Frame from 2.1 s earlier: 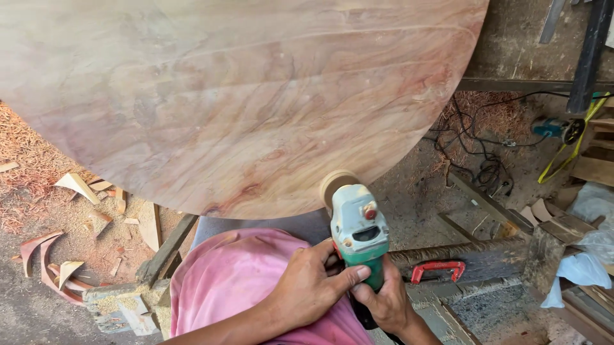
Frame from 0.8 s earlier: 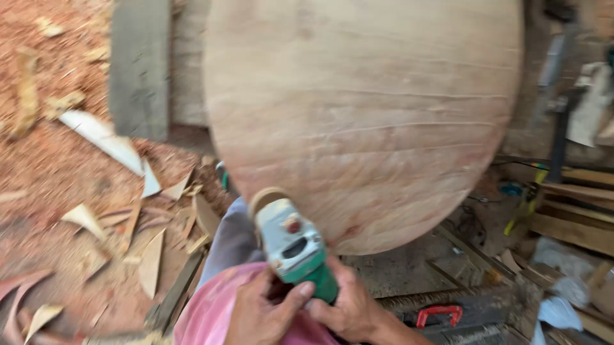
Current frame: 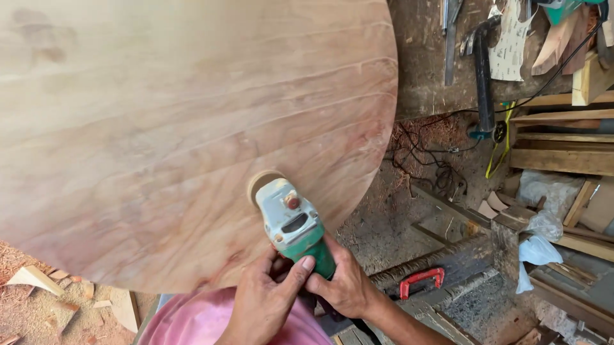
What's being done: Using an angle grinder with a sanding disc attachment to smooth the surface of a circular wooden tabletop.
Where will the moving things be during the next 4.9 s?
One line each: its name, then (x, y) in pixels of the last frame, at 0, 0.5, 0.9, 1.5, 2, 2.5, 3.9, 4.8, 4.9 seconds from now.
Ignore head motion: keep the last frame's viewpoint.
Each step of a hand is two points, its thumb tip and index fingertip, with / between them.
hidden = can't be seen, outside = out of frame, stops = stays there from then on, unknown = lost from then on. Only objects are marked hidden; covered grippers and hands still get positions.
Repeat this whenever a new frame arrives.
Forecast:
green and silver angle grinder: (296, 230) (369, 197) (386, 188) (385, 206) (305, 226) (142, 250) (254, 203) (372, 171) (376, 170)
left hand: (308, 263)/(303, 246) (382, 221)/(364, 213) (402, 208)/(377, 206) (398, 227)/(375, 226) (309, 256)/(294, 242) (128, 282)/(135, 246) (263, 221)/(248, 201) (391, 182)/(363, 167) (396, 180)/(369, 166)
right hand: (302, 276)/(298, 236) (377, 240)/(362, 213) (396, 227)/(381, 203) (391, 247)/(376, 221) (308, 271)/(310, 245) (158, 299)/(168, 257) (257, 245)/(263, 219) (370, 211)/(364, 200) (371, 209)/(365, 199)

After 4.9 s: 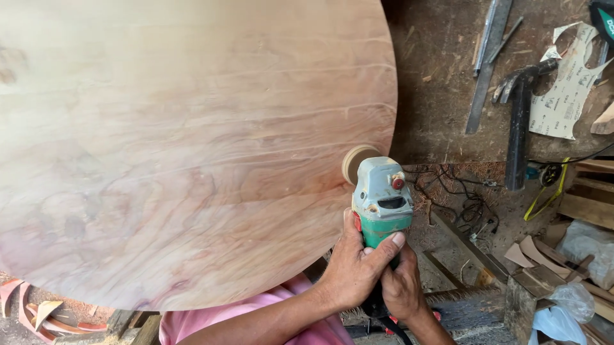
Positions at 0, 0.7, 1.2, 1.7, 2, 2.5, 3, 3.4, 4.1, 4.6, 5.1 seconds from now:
green and silver angle grinder: (384, 211) (342, 247) (217, 248) (45, 255) outside (151, 221) (267, 208) (325, 199) (399, 162) (347, 148) (234, 163)
left hand: (398, 238)/(375, 208) (347, 276)/(331, 244) (201, 281)/(207, 241) (68, 280)/(97, 247) (28, 280)/(60, 240) (173, 249)/(188, 221) (272, 235)/(262, 199) (333, 224)/(317, 195) (416, 181)/(378, 164) (338, 166)/(315, 155) (186, 188)/(200, 166)
right hand: (372, 251)/(370, 234) (328, 287)/(330, 265) (212, 293)/(234, 257) (12, 302)/(48, 251) outside (122, 267)/(148, 230) (259, 254)/(274, 225) (319, 249)/(325, 222) (385, 204)/(383, 184) (343, 201)/(341, 184) (248, 219)/(258, 204)

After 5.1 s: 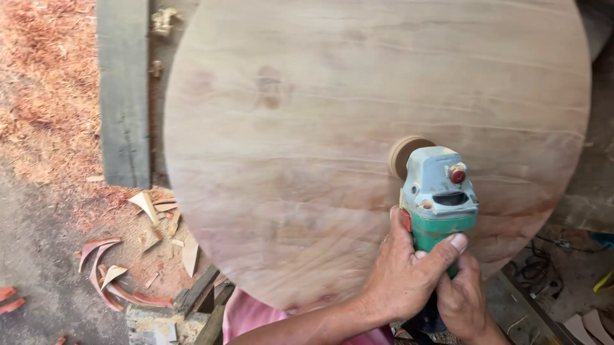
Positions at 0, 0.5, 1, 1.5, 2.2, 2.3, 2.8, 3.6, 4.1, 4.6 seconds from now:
green and silver angle grinder: (441, 211) (317, 200) (220, 202) (305, 203) (401, 191) (412, 189) (469, 193) (594, 215) outside (536, 229)
left hand: (457, 240)/(421, 209) (320, 232)/(313, 197) (233, 229)/(235, 198) (324, 234)/(321, 202) (426, 217)/(401, 188) (436, 215)/(409, 188) (506, 224)/(466, 195) outside/(566, 215) outside/(578, 236) (574, 266)/(529, 229)
right hand: (426, 258)/(421, 243) (319, 251)/(325, 229) (231, 251)/(244, 214) (308, 256)/(317, 213) (401, 237)/(397, 212) (410, 239)/(407, 219) (462, 246)/(455, 224) (565, 252)/(550, 230) (579, 267)/(557, 246) (511, 274)/(501, 248)

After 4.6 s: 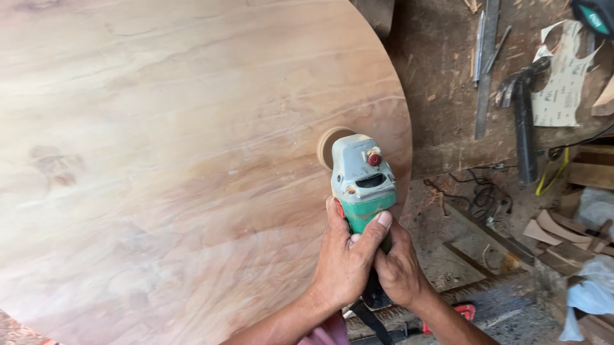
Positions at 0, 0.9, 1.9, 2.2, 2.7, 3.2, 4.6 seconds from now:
green and silver angle grinder: (365, 192) (229, 249) (383, 194) (401, 191) (408, 216) (317, 229) outside
left hand: (382, 219)/(358, 194) (259, 268)/(256, 241) (401, 219)/(370, 200) (420, 217)/(384, 199) (422, 243)/(386, 221) (325, 261)/(305, 235) outside/(82, 324)
right hand: (361, 240)/(359, 215) (249, 296)/(254, 248) (382, 234)/(378, 211) (397, 231)/(387, 213) (397, 254)/(390, 233) (323, 274)/(323, 251) outside/(53, 337)

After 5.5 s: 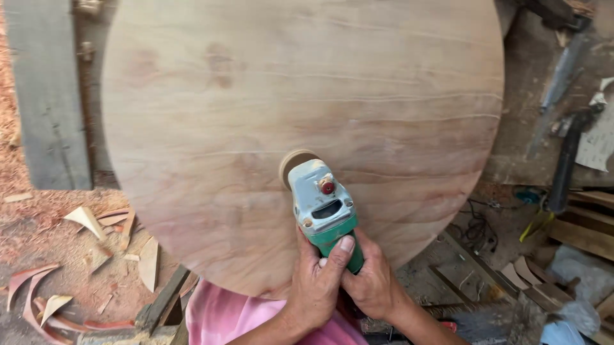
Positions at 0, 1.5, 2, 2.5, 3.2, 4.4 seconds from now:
green and silver angle grinder: (324, 218) (511, 212) (501, 224) (399, 224) (271, 233) (320, 250)
left hand: (347, 243)/(328, 210) (546, 234)/(495, 211) (533, 248)/(480, 227) (425, 255)/(394, 220) (282, 262)/(273, 221) (340, 273)/(335, 247)
right hand: (328, 261)/(330, 234) (493, 245)/(480, 225) (480, 254)/(468, 238) (390, 267)/(391, 244) (269, 280)/(280, 239) (340, 302)/(340, 244)

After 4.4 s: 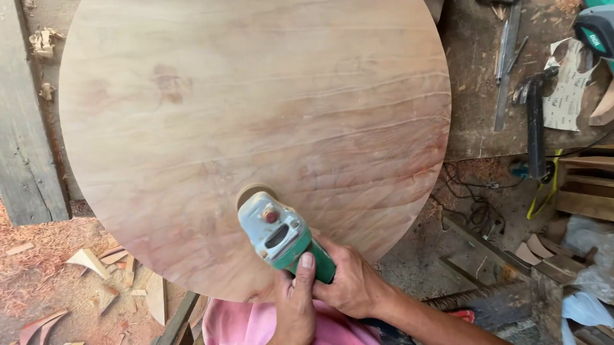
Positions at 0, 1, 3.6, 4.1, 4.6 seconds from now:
green and silver angle grinder: (281, 241) (377, 208) hidden hidden (467, 274)
round wooden tabletop: (255, 120) (255, 120) (255, 120) (260, 145) (266, 152)
wooden hand plane with cross handle: hidden hidden (585, 28) outside outside
left hand: (305, 259)/(302, 239) (401, 225)/(372, 201) outside outside (23, 93)/(26, 132)
right hand: (300, 281)/(296, 231) (386, 244)/(380, 218) unknown

